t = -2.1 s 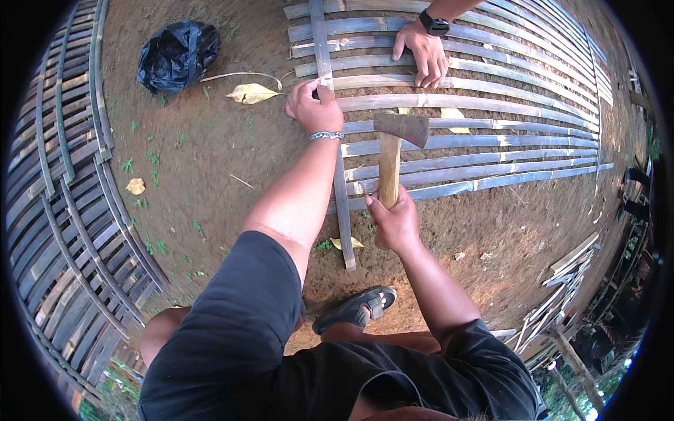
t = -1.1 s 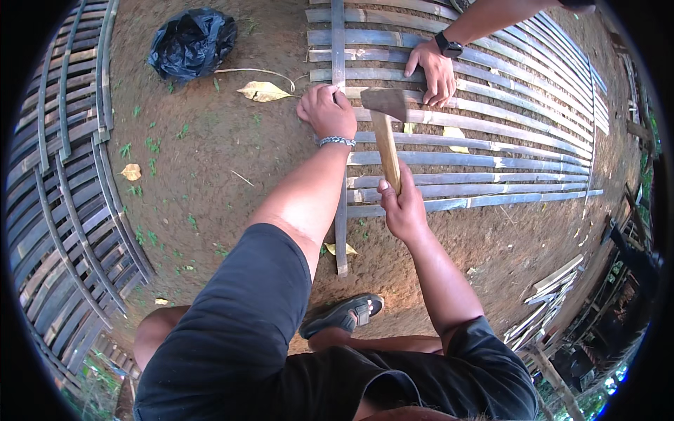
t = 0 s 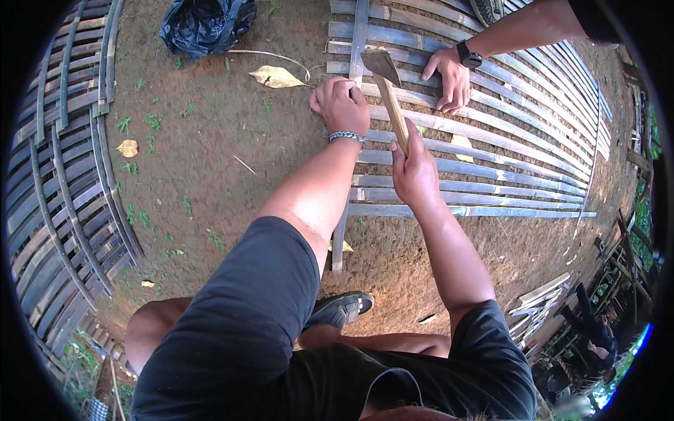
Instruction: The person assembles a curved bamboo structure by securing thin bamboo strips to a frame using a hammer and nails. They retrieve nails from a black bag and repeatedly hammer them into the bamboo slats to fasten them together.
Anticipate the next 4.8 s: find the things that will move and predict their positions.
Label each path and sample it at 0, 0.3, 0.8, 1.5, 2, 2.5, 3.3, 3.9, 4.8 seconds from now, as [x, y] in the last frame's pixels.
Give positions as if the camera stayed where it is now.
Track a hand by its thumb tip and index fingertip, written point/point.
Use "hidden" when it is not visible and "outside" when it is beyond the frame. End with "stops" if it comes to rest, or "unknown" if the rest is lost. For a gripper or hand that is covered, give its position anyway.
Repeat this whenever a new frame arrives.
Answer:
hatchet with wooden handle: [390, 99] [389, 101] [392, 100] [379, 111] [390, 97] [411, 116] [385, 108] [432, 138] [394, 108]
left hand: [354, 89]/[354, 86] [355, 89]/[354, 85] [355, 88]/[354, 84] [349, 105]/[333, 83] stops

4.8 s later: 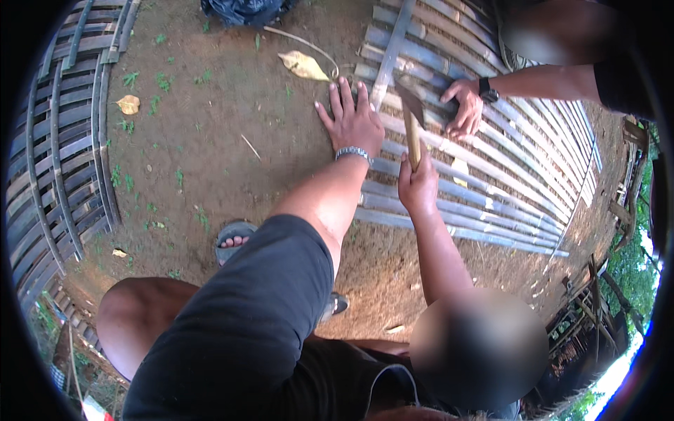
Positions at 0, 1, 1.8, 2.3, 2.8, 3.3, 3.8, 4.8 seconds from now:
hatchet with wooden handle: [411, 123] [405, 117] [400, 122] [423, 117] [448, 149] [408, 121] [442, 151] [456, 135]
right hand: [407, 163]/[416, 144] [441, 150]/[438, 133] [407, 163]/[418, 146] [413, 156]/[426, 139] [412, 158]/[422, 148] [404, 157]/[414, 143] [411, 158]/[421, 142] [418, 154]/[429, 142]

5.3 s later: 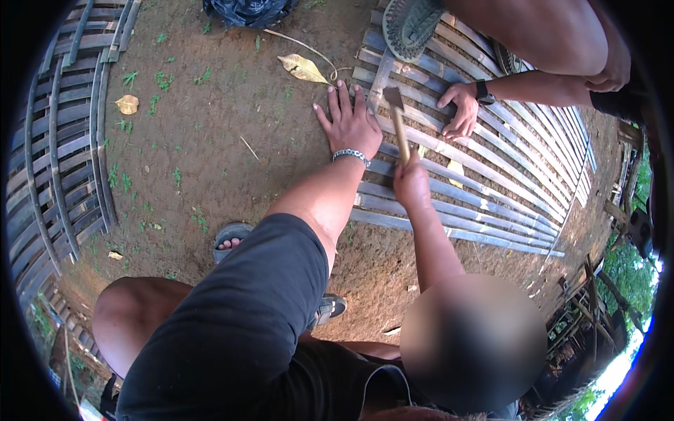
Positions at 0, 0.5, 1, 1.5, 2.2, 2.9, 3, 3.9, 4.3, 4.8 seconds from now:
hatchet with wooden handle: [399, 122] [421, 139] [387, 204] [363, 245] [359, 238] [358, 229] [357, 228] stops
left hand: [366, 113]/[354, 86] [366, 113]/[348, 88] [354, 116]/[346, 93] outside [251, 8]/[250, 5] [332, 76]/[332, 63] [334, 83]/[335, 69] [345, 114]/[347, 101] [342, 114]/[345, 101] [334, 119]/[328, 111]
right hand: [401, 161]/[410, 149] [406, 177]/[414, 172] [364, 234]/[372, 227] [341, 277]/[351, 271] [333, 272]/[342, 268] [333, 263]/[341, 258] stops

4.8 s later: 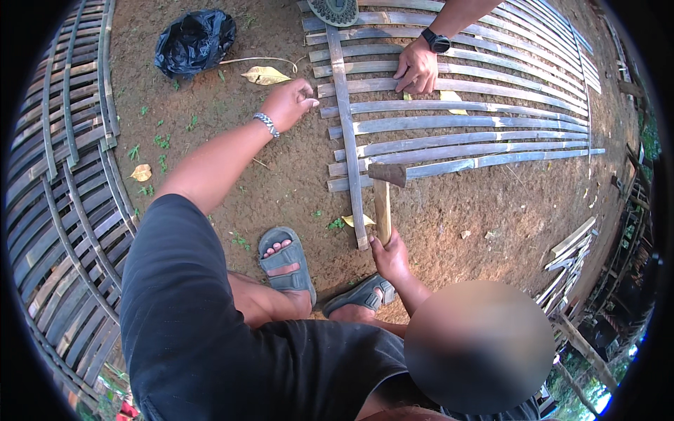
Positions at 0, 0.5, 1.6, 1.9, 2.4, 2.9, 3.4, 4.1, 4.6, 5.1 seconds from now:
hatchet with wooden handle: [383, 198] [381, 193] [387, 180] [384, 176] [390, 129] [377, 110] [371, 99] [372, 103] [374, 97] [380, 95]
left hand: [318, 104]/[310, 100] [316, 128]/[320, 125] [342, 88]/[340, 86] [343, 89]/[339, 87] [343, 92]/[340, 89] stops
right hand: [372, 238]/[382, 230] [371, 233]/[379, 226] [378, 220]/[384, 213] [376, 217]/[382, 209] [383, 175]/[389, 167] [390, 153]/[395, 132] [390, 138]/[392, 114] [392, 141]/[394, 119] [394, 136]/[396, 113] [396, 133]/[398, 109]

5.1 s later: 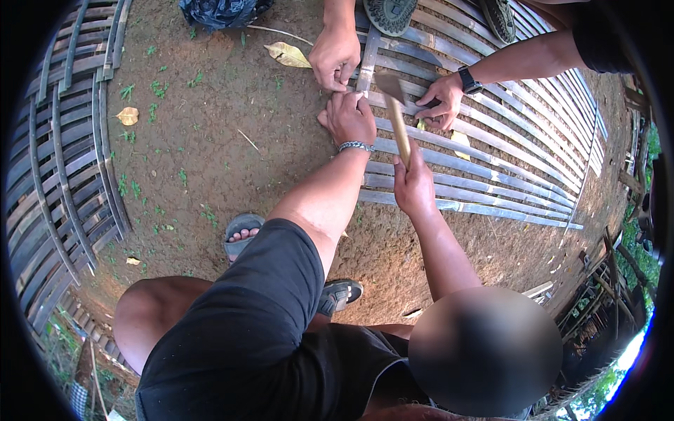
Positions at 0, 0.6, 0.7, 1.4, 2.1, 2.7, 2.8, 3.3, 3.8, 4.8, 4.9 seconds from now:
hatchet with wooden handle: [396, 116] [391, 113] [402, 114] [403, 120] [395, 157] [398, 134] [394, 126] [382, 122] [395, 124] [383, 114] [413, 128]
left hand: [361, 98]/[361, 99] [361, 99]/[361, 98] [361, 99]/[361, 97] [362, 99]/[358, 93] [352, 113]/[332, 96] stops
right hand: [398, 159]/[409, 135] [397, 161]/[406, 138] [398, 160]/[409, 135] [401, 170]/[413, 146] [390, 198]/[402, 179] [390, 177]/[405, 155] [388, 168]/[402, 146] [390, 162]/[401, 139] [392, 163]/[403, 141] [390, 157]/[398, 139] [396, 161]/[407, 143]

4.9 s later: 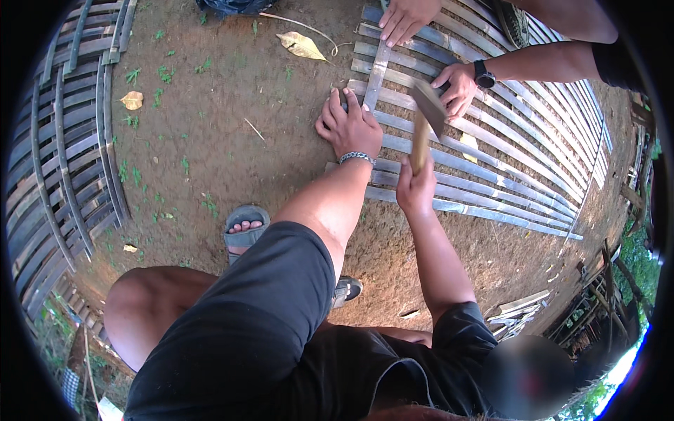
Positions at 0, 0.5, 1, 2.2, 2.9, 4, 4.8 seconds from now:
hatchet with wooden handle: [423, 127] [395, 143] [390, 130] [397, 115] [394, 110] [393, 202] [377, 209]
left hand: [364, 109]/[347, 91] [364, 108]/[346, 91] [367, 113]/[346, 91] [364, 109]/[347, 92] [364, 109]/[347, 91] outside outside
right hand: [404, 159]/[417, 141] [427, 162]/[425, 148] [438, 140]/[433, 131] [399, 162]/[410, 142] [396, 156]/[408, 139] [369, 236]/[379, 232] [351, 246]/[361, 241]

